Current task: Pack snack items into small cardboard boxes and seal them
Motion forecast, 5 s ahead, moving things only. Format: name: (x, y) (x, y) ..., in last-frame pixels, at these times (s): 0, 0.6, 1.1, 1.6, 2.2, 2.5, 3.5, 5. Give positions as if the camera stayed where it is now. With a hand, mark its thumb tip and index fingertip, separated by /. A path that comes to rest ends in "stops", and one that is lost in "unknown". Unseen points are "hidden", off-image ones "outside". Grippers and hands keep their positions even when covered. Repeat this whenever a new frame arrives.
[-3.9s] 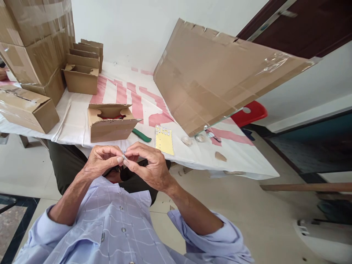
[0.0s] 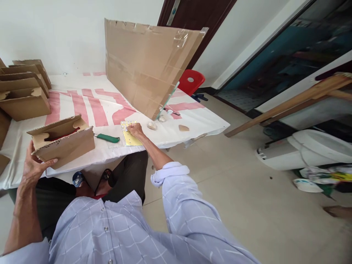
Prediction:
small open cardboard box: (62, 144) (58, 149) (57, 151) (57, 154) (61, 160) (56, 163) (66, 167) (27, 172)
red snack packet: (63, 137) (59, 142) (59, 144) (59, 146) (63, 152) (60, 157) (70, 160) (37, 138)
left hand: (59, 158)/(41, 139) (55, 164)/(33, 143) (56, 168)/(32, 145) (58, 171)/(30, 147) (46, 177)/(25, 151) (38, 178)/(37, 152) (50, 184)/(42, 152) (18, 148)/(17, 136)
right hand: (127, 129)/(127, 131) (128, 130)/(126, 131) (129, 129)/(125, 131) (129, 130)/(125, 131) (115, 128)/(112, 129) (77, 148)/(77, 153) (77, 158)/(74, 157) (40, 129)/(46, 104)

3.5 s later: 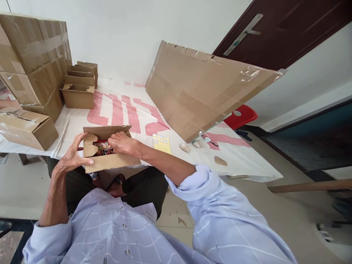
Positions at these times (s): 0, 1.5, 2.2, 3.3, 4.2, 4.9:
small open cardboard box: (107, 152) (108, 142) (108, 142) (108, 142) (108, 142) (105, 137)
red snack packet: (105, 148) (102, 120) (102, 99) (101, 90) (102, 47) (69, 79)
left hand: (94, 160)/(90, 133) (94, 123)/(88, 114) (94, 99)/(88, 95) (94, 90)/(86, 87) (80, 63)/(69, 42) (65, 86)/(57, 82)
right hand: (111, 149)/(109, 146) (114, 114)/(120, 95) (112, 95)/(117, 102) (112, 86)/(118, 92) (130, 49)/(132, 62) (117, 123)/(122, 120)

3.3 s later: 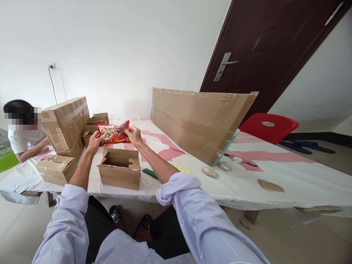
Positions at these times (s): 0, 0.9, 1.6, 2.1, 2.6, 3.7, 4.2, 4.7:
small open cardboard box: (120, 169) (120, 169) (122, 169) (124, 171) (127, 173) (136, 182) (136, 172) (132, 172)
red snack packet: (113, 133) (109, 116) (92, 130) (100, 150) (99, 146) hidden (107, 137) (107, 137)
left hand: (108, 134)/(103, 133) (98, 125)/(93, 115) (89, 135)/(85, 133) (97, 153)/(93, 151) (95, 148)/(91, 146) unknown
right hand: (121, 129)/(127, 132) (126, 112)/(130, 116) (130, 156)/(135, 153) (132, 158)/(140, 163) (134, 157)/(141, 165) (143, 159)/(145, 166) (141, 156)/(141, 161) (142, 158)/(142, 163)

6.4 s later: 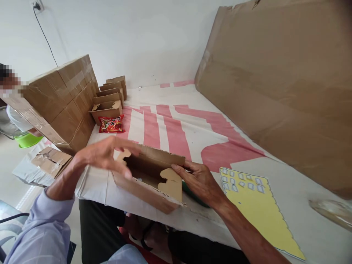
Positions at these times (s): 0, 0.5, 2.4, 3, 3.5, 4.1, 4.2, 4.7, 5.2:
small open cardboard box: (150, 178) (119, 147) (103, 120) stops
left hand: (130, 169)/(139, 151) (106, 148)/(110, 152) (118, 132)/(114, 131) (116, 174)/(111, 166) (116, 192)/(112, 179) (111, 201)/(107, 184) (111, 201)/(107, 184) (112, 201)/(108, 185) (113, 205)/(110, 190)
right hand: (168, 164)/(167, 170) (169, 167)/(167, 164) (192, 186)/(193, 176) (224, 205)/(226, 195) (233, 204)/(231, 196) (247, 215)/(235, 200) (252, 216)/(236, 201) (263, 220)/(248, 208) (253, 225)/(243, 215)

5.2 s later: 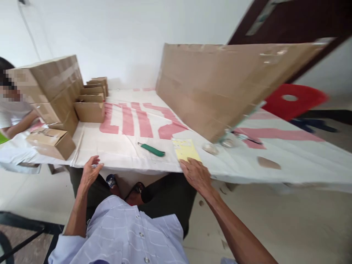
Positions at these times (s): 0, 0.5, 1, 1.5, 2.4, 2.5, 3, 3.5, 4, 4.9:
small taped cardboard box: (52, 143) (52, 143) (52, 143) (55, 147) (100, 147) (104, 149) (120, 149) (125, 148) (124, 146) (119, 149)
left hand: (103, 163)/(99, 158) (99, 168)/(97, 161) (61, 158)/(55, 155) (35, 140)/(30, 143) (84, 156)/(75, 142) (89, 159)/(80, 144) (105, 168)/(94, 139) (115, 169)/(104, 141) (119, 168)/(104, 141) (124, 165)/(108, 140)
right hand: (182, 164)/(179, 162) (180, 167)/(181, 169) (169, 160)/(166, 159) (149, 154)/(149, 151) (126, 151)/(125, 143) (124, 152)/(124, 143) (134, 148)/(133, 147) (140, 147)/(137, 144) (134, 135)/(130, 131) (112, 146)/(111, 147)

